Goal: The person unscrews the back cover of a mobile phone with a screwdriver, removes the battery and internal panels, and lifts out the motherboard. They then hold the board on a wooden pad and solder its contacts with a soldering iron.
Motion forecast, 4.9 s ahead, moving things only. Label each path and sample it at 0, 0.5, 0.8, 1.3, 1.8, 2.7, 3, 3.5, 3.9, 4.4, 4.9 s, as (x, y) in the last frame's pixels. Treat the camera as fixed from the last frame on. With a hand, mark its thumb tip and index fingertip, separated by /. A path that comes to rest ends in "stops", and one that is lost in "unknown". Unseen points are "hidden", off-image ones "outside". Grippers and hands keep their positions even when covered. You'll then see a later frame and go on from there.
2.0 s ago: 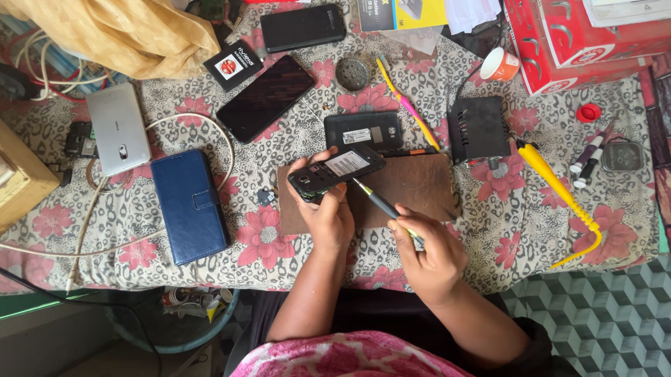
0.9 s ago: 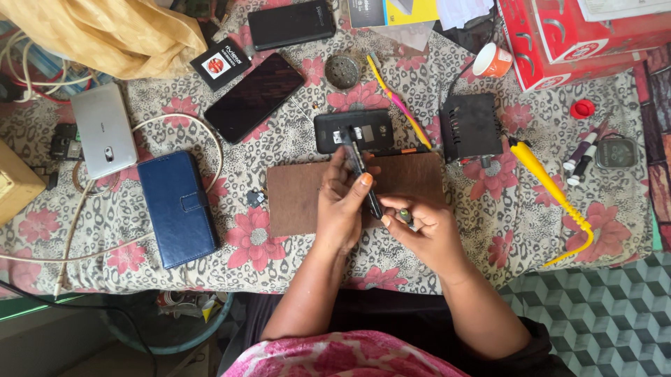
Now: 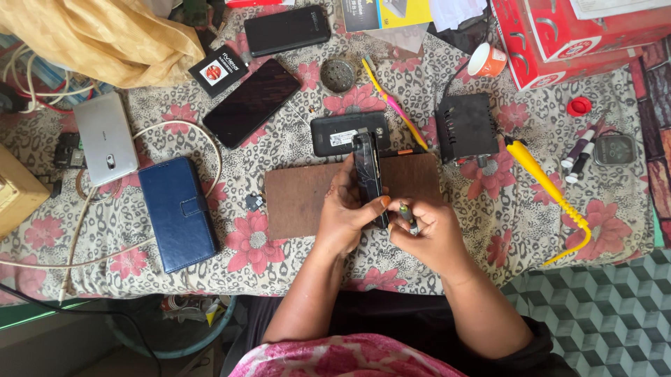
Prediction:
phone body with green circuit board: (369, 179) (381, 184) (381, 183) (371, 181) (336, 175) (340, 175) (340, 175) (345, 176) (358, 177) (365, 180) (365, 179)
black plastic inner phone frame: (377, 179) (378, 180) (378, 180) (378, 181) (345, 173) (344, 173) (344, 173) (349, 174) (363, 175) (375, 177) (394, 180)
black and yellow-green screwdriver: (408, 216) (420, 205) (418, 205) (412, 209) (369, 201) (391, 202) (380, 213) (385, 215) (424, 188) (408, 191) (410, 188)
left hand: (385, 201)/(358, 154) (390, 210)/(369, 153) (391, 212)/(366, 152) (382, 205)/(363, 151) (331, 171)/(355, 147) (316, 167)/(355, 148) (314, 166)/(354, 149) (321, 166)/(365, 156) (336, 168)/(363, 155) (354, 180)/(367, 160) (350, 178)/(365, 163)
right hand: (391, 229)/(386, 208) (400, 217)/(397, 201) (399, 217)/(396, 203) (389, 216)/(386, 199) (350, 222)/(356, 201) (370, 210)/(375, 183) (367, 220)/(359, 194) (377, 223)/(367, 198) (386, 192)/(392, 177) (389, 178)/(394, 173) (391, 179)/(394, 179)

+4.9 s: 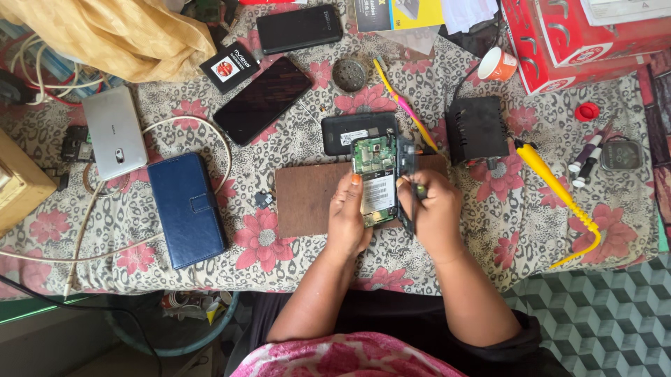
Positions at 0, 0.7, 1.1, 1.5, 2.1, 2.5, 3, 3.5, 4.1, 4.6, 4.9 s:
phone body with green circuit board: (375, 181) (370, 180) (362, 195) (375, 189) stops
black plastic inner phone frame: (404, 182) (415, 180) (423, 174) (423, 173) (401, 191) (388, 205) (297, 147) (281, 141) (270, 139) stops
black and yellow-green screwdriver: (419, 191) (430, 183) hidden hidden hidden hidden (423, 215) (428, 233) (426, 241) (432, 239) (434, 241)
left hand: (358, 179)/(373, 164) (350, 175)/(362, 162) (351, 187)/(327, 154) (360, 182)/(337, 155) (411, 245)/(388, 216) (404, 258)/(391, 231) (317, 194)/(306, 170) (271, 185)/(278, 173) (239, 177)/(245, 173) (228, 221)/(214, 207) (221, 202)/(178, 191)
right hand: (400, 181)/(404, 181) (404, 181)/(408, 172) (409, 180)/(413, 167) (409, 179)/(411, 166) (392, 194)/(387, 183) (384, 211)/(377, 196) (408, 234)/(404, 211) (411, 251)/(405, 227) (409, 256)/(403, 234) (415, 255)/(408, 234) (416, 257)/(410, 238)

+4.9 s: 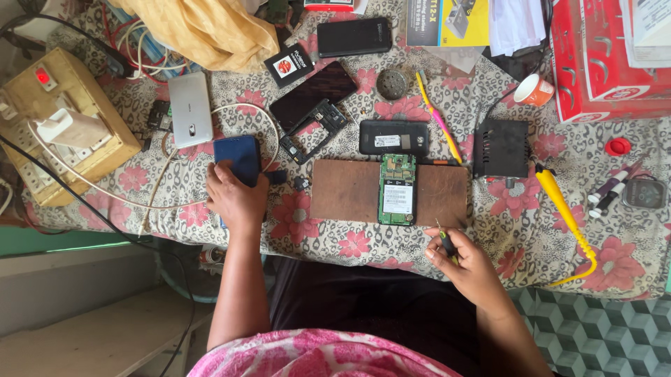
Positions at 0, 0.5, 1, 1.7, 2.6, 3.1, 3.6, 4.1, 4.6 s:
black and yellow-green screwdriver: (447, 243) (445, 244) (476, 226) (469, 230) (465, 233) (485, 216) (478, 212) (415, 222) (397, 231)
phone in blue flip case: (238, 180) (247, 172) (245, 173) (239, 167) (237, 166) stops
left hand: (262, 177)/(228, 163) (265, 169)/(228, 152) (225, 165)/(202, 142) (242, 161)/(211, 134) (265, 165)/(228, 138) (224, 153)/(201, 132) (230, 148)/(210, 129) (397, 231)/(399, 219) (401, 241)/(390, 230)
right hand: (427, 254)/(425, 236) (426, 255)/(425, 236) (455, 240)/(465, 210) (450, 245)/(458, 214) (447, 246)/(453, 218) (476, 226)/(483, 205) (473, 225)/(481, 205) (415, 238)/(426, 230) (400, 248)/(410, 245)

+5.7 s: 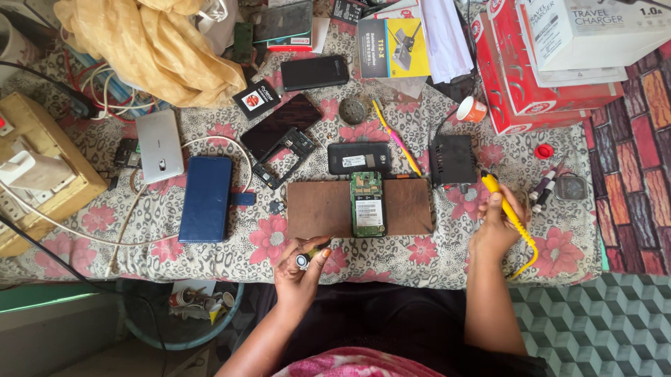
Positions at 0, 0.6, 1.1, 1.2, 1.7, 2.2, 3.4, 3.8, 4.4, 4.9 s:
black and yellow-green screwdriver: (310, 254) (291, 242) (293, 206) (302, 192) (318, 169) (310, 170) (317, 171) stops
yellow soldering iron: (502, 201) (533, 231) (643, 251) (598, 217) (438, 174) (440, 174) (435, 177) (431, 175) (428, 177) (426, 178)
left hand: (327, 252)/(324, 240) (307, 239)/(302, 232) (306, 212)/(264, 189) (314, 200)/(256, 180) (332, 173)/(287, 155) (322, 173)/(278, 155) (330, 174)/(287, 154) stops
right hand: (496, 190)/(505, 182) (542, 233)/(544, 232) (639, 243)/(651, 250) (596, 210)/(607, 210) (432, 165)/(436, 149) (427, 166)/(431, 160) (421, 168)/(423, 167) (416, 166)/(419, 163) (411, 168)/(415, 165) (410, 171)/(413, 166)

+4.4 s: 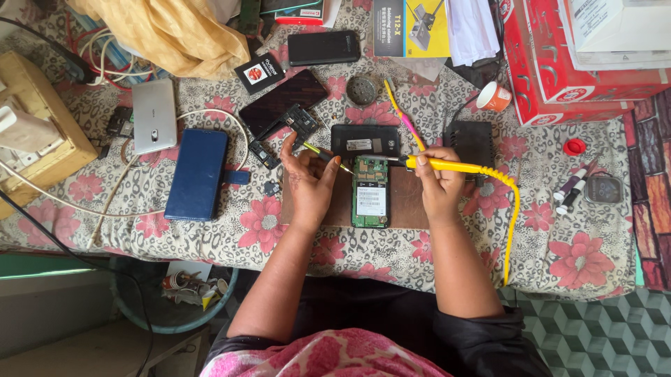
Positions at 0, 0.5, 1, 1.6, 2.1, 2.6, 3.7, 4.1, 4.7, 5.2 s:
black and yellow-green screwdriver: (324, 156) (324, 156) (324, 155) (325, 157) (331, 162) stops
yellow soldering iron: (438, 164) (436, 166) (436, 165) (440, 159) (421, 117) (419, 122) (420, 120) (421, 125) (471, 146) (460, 182)
left hand: (336, 160)/(294, 133) (336, 161)/(293, 134) (336, 160)/(293, 133) (337, 162)/(294, 135) (342, 167)/(298, 141) (344, 171)/(301, 145) (346, 170)/(304, 144) (347, 169)/(305, 144) (347, 165)/(305, 141) (343, 163)/(301, 147)
right hand: (421, 158)/(425, 154) (420, 160)/(423, 156) (419, 160)/(421, 156) (425, 152)/(430, 146) (399, 105)/(406, 97) (395, 115)/(403, 108) (396, 110)/(404, 101) (393, 112)/(401, 104) (454, 134)/(458, 136) (449, 170)/(453, 171)

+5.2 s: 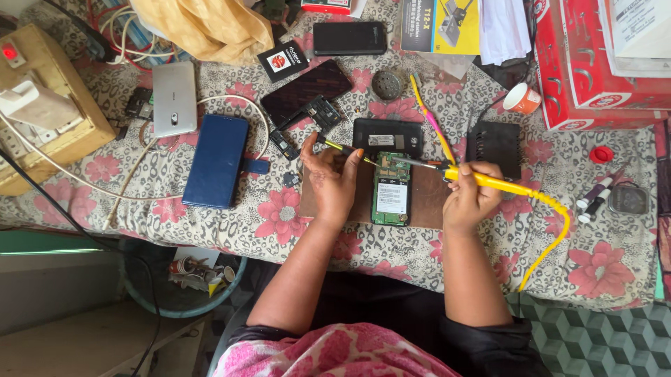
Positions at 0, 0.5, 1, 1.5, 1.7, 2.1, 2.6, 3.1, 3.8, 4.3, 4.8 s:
right hand: (466, 166)/(471, 167) (461, 169)/(467, 169) (458, 172)/(460, 173) (457, 174)/(460, 173) (457, 171)/(460, 172) (453, 172)/(456, 172) (457, 170)/(460, 169) (465, 166)/(471, 165) (461, 165)/(464, 167) (458, 174)/(460, 172) (455, 176)/(460, 174)

